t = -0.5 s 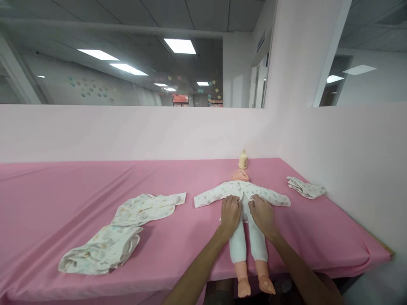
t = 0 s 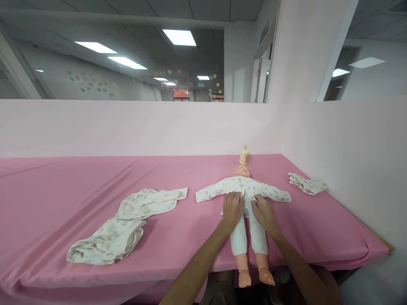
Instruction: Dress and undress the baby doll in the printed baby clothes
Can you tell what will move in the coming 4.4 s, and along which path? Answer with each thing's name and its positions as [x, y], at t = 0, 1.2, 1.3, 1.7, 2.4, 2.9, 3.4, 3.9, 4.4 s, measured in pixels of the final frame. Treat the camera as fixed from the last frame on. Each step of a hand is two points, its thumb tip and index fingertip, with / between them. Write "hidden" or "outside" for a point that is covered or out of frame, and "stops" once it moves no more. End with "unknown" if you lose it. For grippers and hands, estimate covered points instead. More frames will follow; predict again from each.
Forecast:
left hand: [241, 196]/[242, 196] [243, 198]/[245, 203] [243, 199]/[244, 204] [243, 200]/[245, 205] [245, 200]/[249, 204] [243, 197]/[244, 204] [242, 195]/[242, 202] [241, 197]/[242, 202] [241, 202]/[241, 196]
right hand: [255, 201]/[251, 200] [254, 201]/[248, 202] [252, 201]/[248, 202] [250, 202]/[246, 201] [251, 202]/[245, 201] [249, 203]/[246, 201] [246, 202]/[242, 200] [246, 205]/[240, 201] [248, 214]/[248, 199]

